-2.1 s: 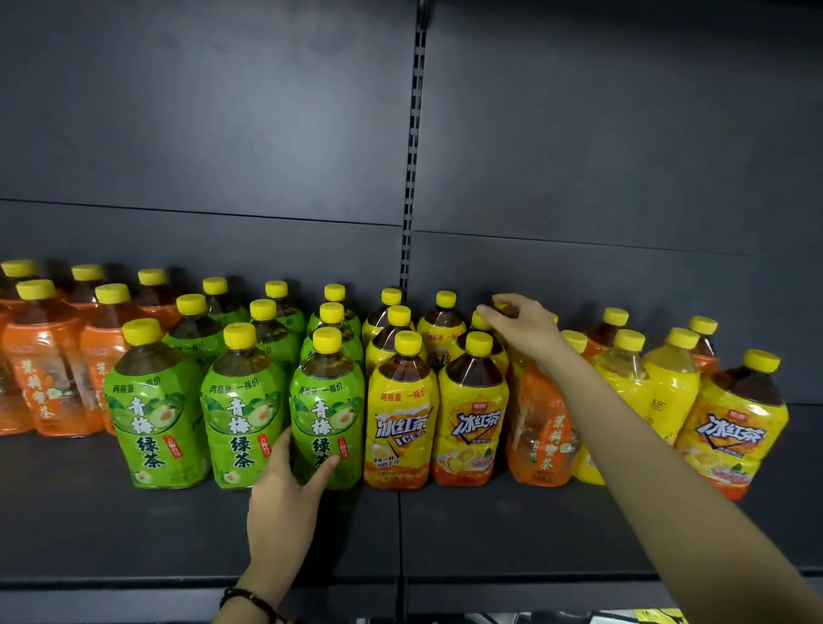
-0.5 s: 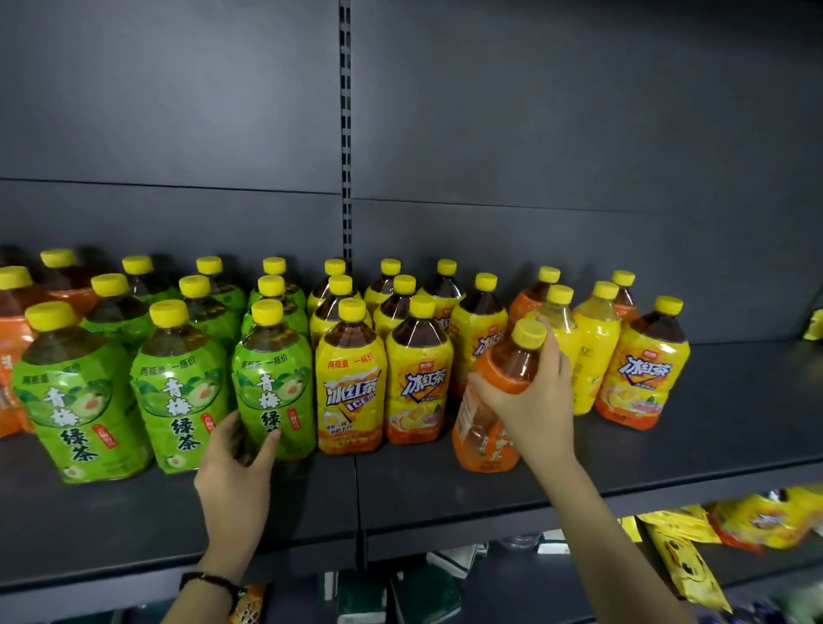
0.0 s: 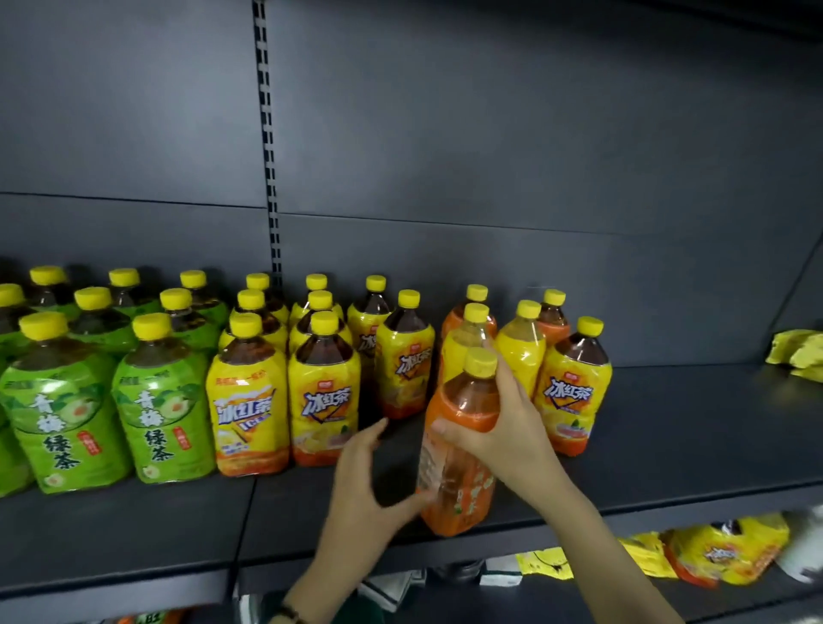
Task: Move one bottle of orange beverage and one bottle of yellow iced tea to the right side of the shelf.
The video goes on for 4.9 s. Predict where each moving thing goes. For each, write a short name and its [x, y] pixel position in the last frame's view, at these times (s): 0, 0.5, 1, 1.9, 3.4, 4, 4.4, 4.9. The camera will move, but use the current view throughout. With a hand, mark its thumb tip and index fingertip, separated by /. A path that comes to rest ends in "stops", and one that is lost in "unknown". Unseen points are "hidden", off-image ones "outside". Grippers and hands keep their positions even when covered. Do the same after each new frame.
orange jasmine tea bottle: [460, 448] [515, 431] [527, 411] [569, 398] stops
yellow-label iced tea bottle: [572, 389] [579, 388] [603, 404] [475, 439] [394, 389] stops
yellow pear drink bottle: [465, 347] [465, 347] [465, 347] [465, 347] [465, 347] [468, 375] [464, 393] [467, 404]
left hand: [437, 495]/[392, 421] [531, 469]/[486, 416] [552, 447]/[493, 390] [496, 493]/[452, 434] [374, 437]/[295, 401] [386, 435]/[296, 403] [447, 470]/[421, 423] [498, 454]/[432, 417]
right hand: [434, 425]/[482, 342] [582, 386]/[607, 362] [609, 407]/[633, 372] [488, 453]/[505, 390] [392, 394]/[417, 343] [442, 405]/[500, 373] [445, 427]/[479, 388] [509, 416]/[539, 377]

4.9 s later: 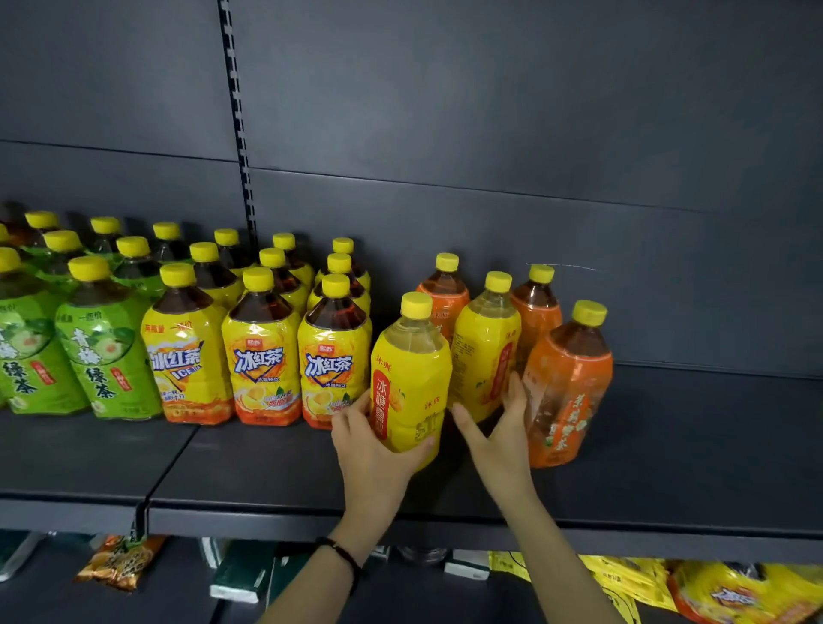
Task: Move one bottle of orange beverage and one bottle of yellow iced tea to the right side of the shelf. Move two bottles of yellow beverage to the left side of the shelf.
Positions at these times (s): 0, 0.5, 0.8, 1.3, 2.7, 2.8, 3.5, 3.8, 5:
yellow pear drink bottle: [410, 382] [414, 383] [412, 386] [397, 396] outside outside outside outside outside
yellow pear drink bottle: [484, 347] [479, 353] [488, 384] [483, 410] outside outside outside outside outside
left hand: [434, 440]/[371, 391] [445, 440]/[373, 386] [432, 445]/[385, 388] [416, 442]/[380, 391] outside outside outside outside outside
right hand: [446, 400]/[498, 362] [449, 381]/[504, 352] [458, 420]/[520, 380] [446, 468]/[499, 389] outside outside outside outside outside

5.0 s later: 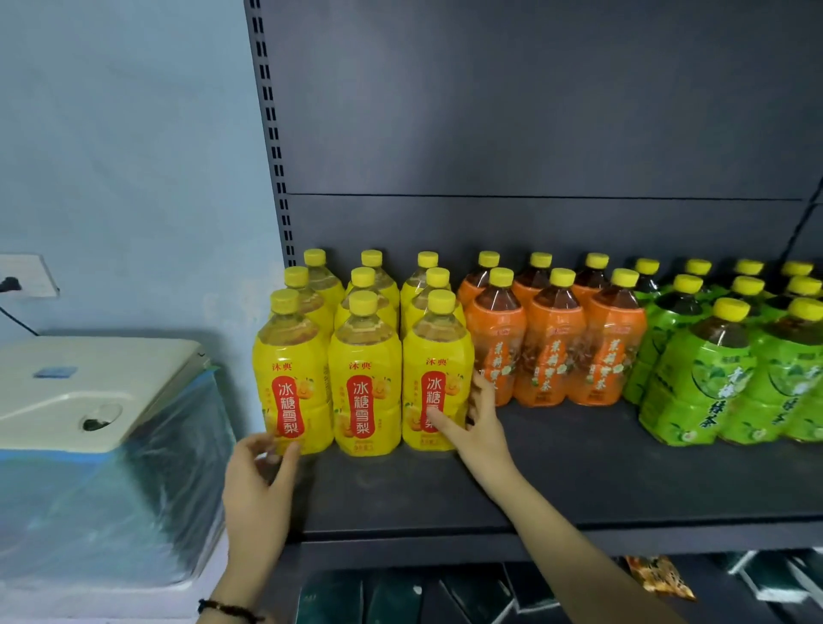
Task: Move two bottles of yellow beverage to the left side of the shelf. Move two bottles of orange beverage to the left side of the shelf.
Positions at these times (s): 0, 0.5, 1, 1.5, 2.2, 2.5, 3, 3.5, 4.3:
left hand: [300, 448]/[280, 437] [549, 485]/[523, 449] outside outside outside outside outside outside outside
right hand: [429, 411]/[462, 368] [680, 474]/[682, 436] outside outside outside outside outside outside outside

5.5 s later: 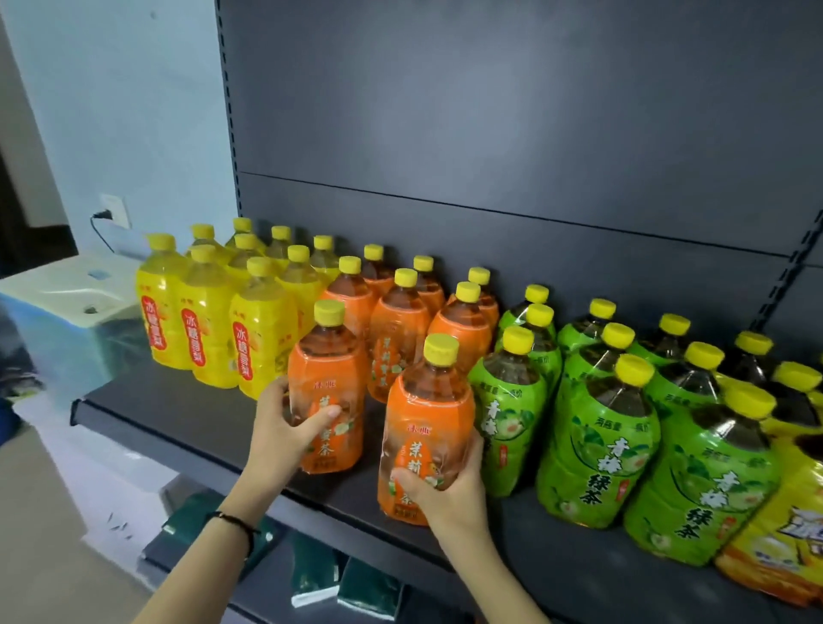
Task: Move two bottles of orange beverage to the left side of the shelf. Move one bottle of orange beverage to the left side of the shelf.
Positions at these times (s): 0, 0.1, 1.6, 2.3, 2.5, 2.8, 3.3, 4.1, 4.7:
orange jasmine tea bottle: [426, 435] [413, 423] [370, 359] stops
orange jasmine tea bottle: [327, 389] [322, 381] [312, 346] stops
orange jasmine tea bottle: outside outside outside outside outside outside outside outside [790, 608]
left hand: [340, 406]/[307, 377] [333, 397]/[300, 369] [388, 455]/[384, 446] outside outside outside outside outside outside/[739, 533]
right hand: [389, 477]/[450, 414] [375, 466]/[449, 409] [513, 489]/[511, 479] outside outside outside outside outside outside/[787, 550]

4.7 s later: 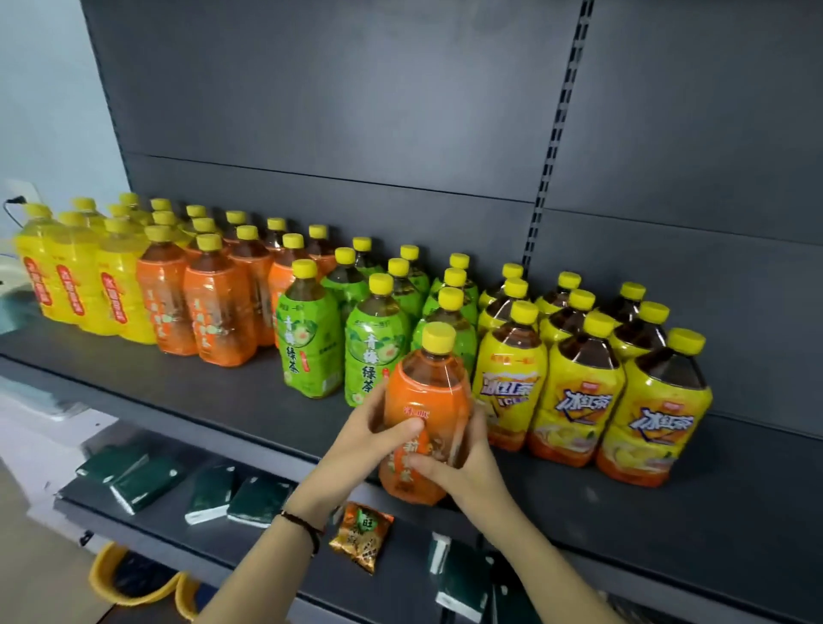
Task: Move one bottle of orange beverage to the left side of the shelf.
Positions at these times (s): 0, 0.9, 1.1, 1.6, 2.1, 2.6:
orange jasmine tea bottle: [426, 417] [239, 335] [243, 328] [260, 317] [266, 312] [265, 312]
left hand: [430, 424]/[415, 380] [250, 359]/[214, 309] [253, 359]/[213, 310] [259, 340]/[232, 308] [264, 336]/[230, 301] [247, 332]/[188, 296]
right hand: [402, 463]/[445, 388] [349, 319]/[395, 282] [350, 321]/[394, 283] [308, 285]/[339, 247] [295, 286]/[328, 260] [298, 317]/[329, 278]

